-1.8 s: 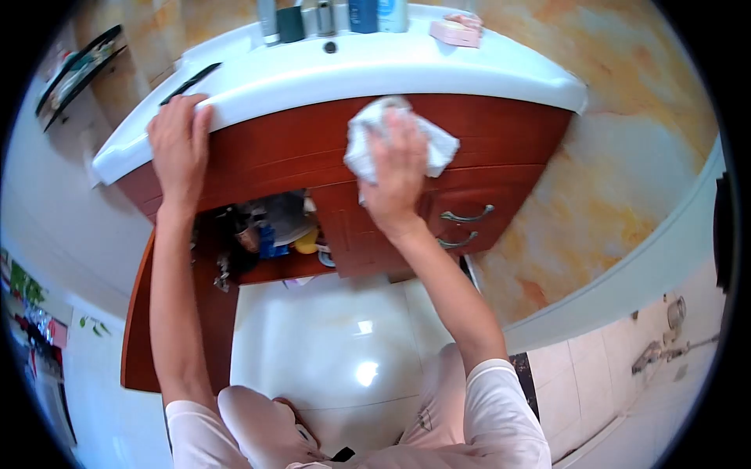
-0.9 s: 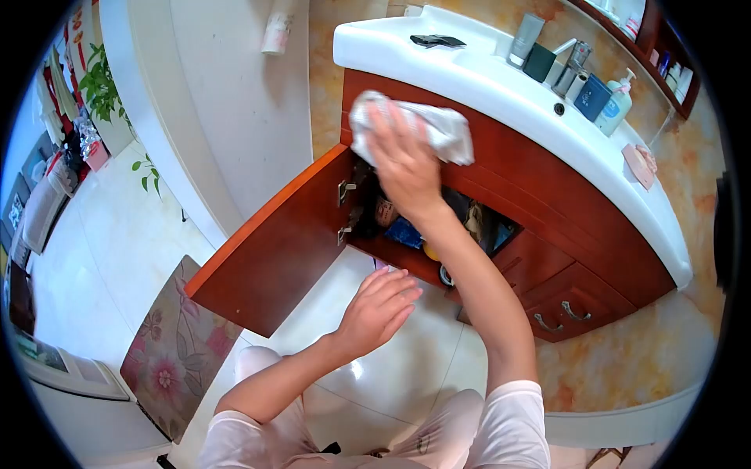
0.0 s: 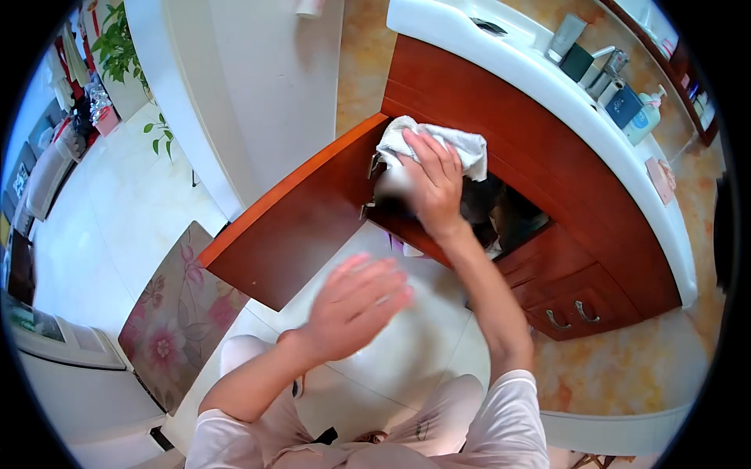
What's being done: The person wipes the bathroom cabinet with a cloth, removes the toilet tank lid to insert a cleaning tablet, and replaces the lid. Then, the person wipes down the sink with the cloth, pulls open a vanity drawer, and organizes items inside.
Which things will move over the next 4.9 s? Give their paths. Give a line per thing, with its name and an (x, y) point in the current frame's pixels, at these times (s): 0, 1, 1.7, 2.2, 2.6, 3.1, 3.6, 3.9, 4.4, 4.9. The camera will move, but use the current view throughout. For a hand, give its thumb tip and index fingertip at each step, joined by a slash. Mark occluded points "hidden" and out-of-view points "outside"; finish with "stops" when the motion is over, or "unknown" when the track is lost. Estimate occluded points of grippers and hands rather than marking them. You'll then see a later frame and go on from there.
white cloth: (432, 148) (256, 261) (322, 268) (328, 240) (337, 254) (393, 229) (409, 238) (416, 245) (424, 250) (425, 250)
red-brown wooden cabinet door: (300, 217) (298, 206) (286, 210) (285, 206) (292, 206) (294, 210) stops
left hand: (389, 298)/(401, 291) (179, 244)/(216, 213) (196, 247)/(219, 216) (198, 246)/(212, 214) (197, 249)/(212, 218) (197, 249)/(215, 221) (362, 325)/(377, 313) (394, 229)/(403, 212) (389, 222)/(394, 200) (433, 181)/(412, 160)
right hand: (407, 165)/(403, 155) (249, 288)/(243, 280) (315, 276)/(329, 256) (316, 253)/(336, 231) (335, 256)/(349, 242) (385, 234)/(387, 216) (402, 251)/(402, 233) (413, 257)/(413, 239) (421, 263)/(422, 243) (420, 264)/(423, 243)

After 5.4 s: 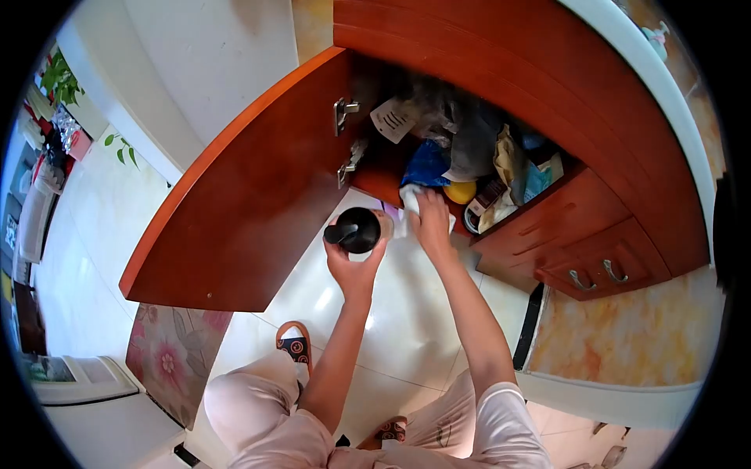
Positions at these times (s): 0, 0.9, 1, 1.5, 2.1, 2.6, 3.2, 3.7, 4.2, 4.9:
white cloth: (414, 205) (375, 162) (372, 168) (403, 205) (431, 213) (432, 209) (431, 210) (423, 209) stops
dark pump bottle with tan label: (358, 231) (340, 265) (340, 264) (358, 250) (390, 151) (395, 131) (390, 136) (386, 142) stops
small round black cap: hidden (370, 256) (370, 256) (370, 256) (370, 256) (370, 256) (370, 256) (369, 257) (362, 270) (411, 182)
left hand: (382, 241)/(338, 218) (355, 270)/(317, 252) (356, 271)/(318, 252) (378, 261)/(337, 231) (408, 164)/(371, 137) (412, 145)/(377, 117) (400, 151)/(380, 120) (379, 280)/(378, 260) (357, 273)/(358, 266) (402, 190)/(402, 173)
right hand: (413, 215)/(415, 194) (383, 137)/(385, 122) (378, 154)/(378, 141) (407, 216)/(398, 195) (430, 229)/(431, 206) (430, 228)/(432, 206) (430, 229)/(433, 205) (422, 221)/(422, 196) (420, 221)/(421, 196) (420, 226)/(422, 202)

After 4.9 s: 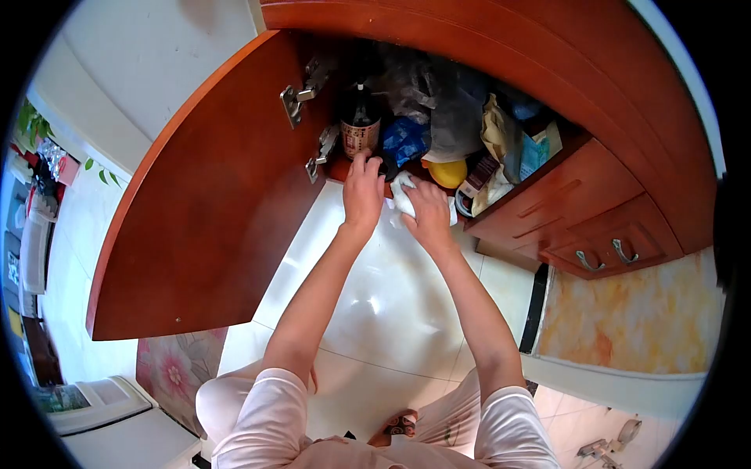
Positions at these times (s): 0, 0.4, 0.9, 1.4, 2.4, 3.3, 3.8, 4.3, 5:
white cloth: (408, 196) (418, 209) (418, 208) (418, 209) (436, 317) (434, 312) (429, 319) (426, 321) (439, 316)
small round black cap: (387, 169) (389, 174) (396, 174) (405, 174) stops
blue plastic packet: (405, 140) (405, 140) (409, 133) (398, 129) (404, 265) (428, 273) (430, 278) (429, 278) (418, 266)
round blue cleaning tablet: hidden hidden hidden hidden hidden hidden hidden (410, 292) (365, 265)
left hand: (381, 178)/(380, 159) (385, 183)/(387, 168) (401, 151)/(402, 138) (395, 129)/(391, 123) (384, 284)/(386, 276) (411, 292)/(414, 290) (416, 290)/(419, 280) (425, 294)/(417, 286) (359, 277)/(359, 257)
right hand: (406, 214)/(405, 189) (417, 231)/(415, 203) (416, 230)/(415, 203) (417, 230)/(415, 204) (446, 271)/(417, 278) (442, 279)/(436, 267) (444, 288)/(439, 271) (443, 284)/(433, 275) (448, 266)/(435, 250)

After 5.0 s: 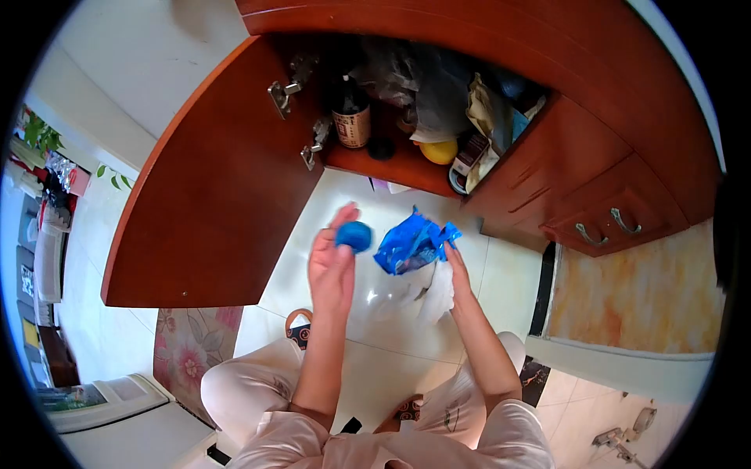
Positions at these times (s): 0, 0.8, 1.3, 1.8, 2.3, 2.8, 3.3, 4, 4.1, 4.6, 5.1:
white cloth: (437, 292) (411, 212) (399, 188) (392, 171) (430, 275) (438, 303) (490, 291) (506, 296) (491, 285) (450, 224) (445, 206)
red-brown wooden cabinet door: (211, 188) (211, 188) (211, 188) (211, 188) (220, 198) (327, 170) (384, 122) (380, 118) (380, 118) (391, 119) (386, 116)
blue plastic packet: (413, 243) (402, 154) (384, 126) (393, 122) (394, 131) (394, 131) hidden hidden hidden hidden hidden
round blue cleaning tablet: (353, 237) (388, 146) (358, 164) (262, 306) (266, 320) (381, 323) (445, 207) (439, 201) (440, 202) hidden hidden
left hand: (347, 248)/(348, 229) (381, 138)/(378, 134) (349, 164)/(349, 153) (257, 315)/(248, 314) (260, 318)/(230, 296) (381, 321)/(380, 299) (448, 208)/(452, 197) (440, 200)/(445, 188) (443, 204)/(447, 191) (439, 192)/(447, 180) (441, 180)/(450, 172)
right hand: (443, 241)/(431, 227) (412, 168)/(421, 147) (400, 143)/(401, 132) (386, 129)/(392, 127) (432, 242)/(429, 239) (455, 270)/(450, 267) (522, 263)/(515, 259) (538, 263)/(533, 257) (519, 251)/(515, 244) (496, 168)/(479, 176) (501, 155)/(480, 165)

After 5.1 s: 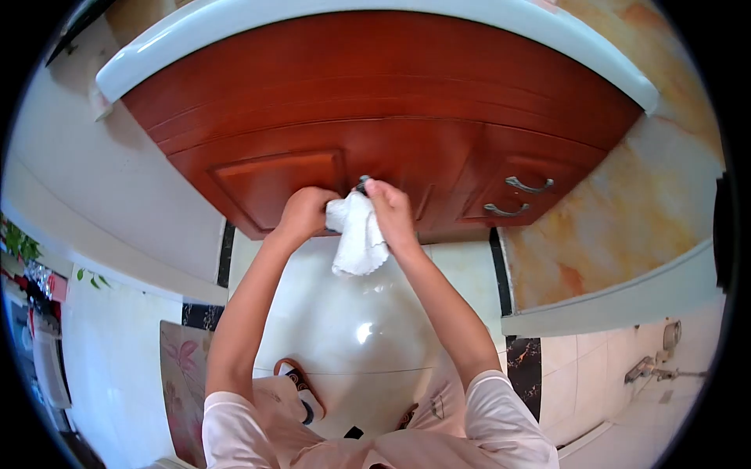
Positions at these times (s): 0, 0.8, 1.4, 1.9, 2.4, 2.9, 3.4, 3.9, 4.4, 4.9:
white cloth: (357, 234) (540, 72) (510, 94) outside (515, 9) (515, 9) hidden hidden hidden hidden
round blue cleaning tablet: hidden (356, 329) (329, 374) (188, 452) hidden hidden hidden hidden (706, 202) (702, 209)
white toilet seat lid: hidden hidden hidden hidden hidden (684, 169) (684, 169) (684, 169) (687, 145) (657, 188)
left hand: (333, 218)/(340, 209) (355, 333)/(356, 324) (328, 366)/(330, 358) (161, 426)/(185, 405) unknown
right hand: (369, 182)/(359, 195) outside outside unknown

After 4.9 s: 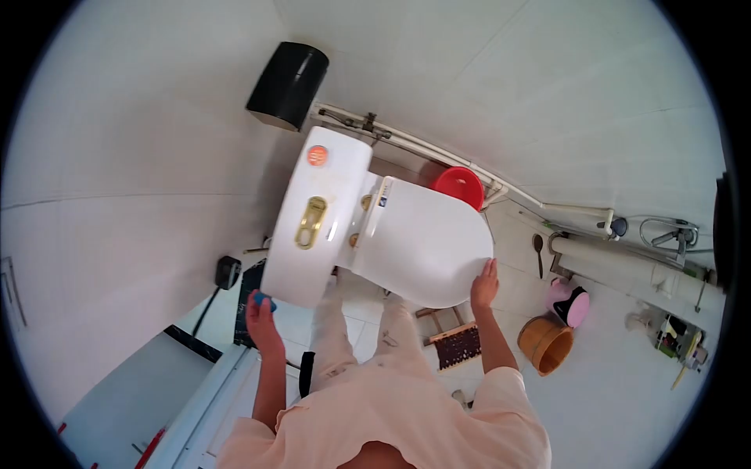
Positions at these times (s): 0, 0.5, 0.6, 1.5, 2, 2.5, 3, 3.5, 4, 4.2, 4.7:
round blue cleaning tablet: (264, 303) (290, 302) (288, 300) (256, 290) (249, 290) (285, 283) (318, 184) hidden hidden hidden hidden
white toilet seat lid: (425, 244) (412, 237) (412, 235) (272, 275) stops
white toilet tank lid with gold button: (313, 220) (313, 220) (313, 220) (317, 222) (310, 232) (395, 283) (412, 233) (414, 263) (323, 230) (316, 223) (313, 222)
left hand: (264, 302)/(255, 291) (288, 302)/(279, 294) (288, 301)/(280, 293) (249, 297)/(256, 277) (243, 299)/(254, 277) (275, 285)/(294, 275) (316, 186)/(327, 194) (288, 266)/(317, 259) (240, 306)/(247, 281) (244, 298)/(251, 277) (246, 291)/(255, 266)
right hand: (481, 279)/(490, 260) (461, 260)/(469, 250) (458, 259)/(468, 249) (323, 129)/(334, 139) (318, 144)/(324, 137) (479, 234)/(480, 219) (503, 237)/(502, 228) (495, 207)/(495, 194) (337, 137)/(341, 130) (321, 140)/(328, 134) (317, 146)/(323, 140)

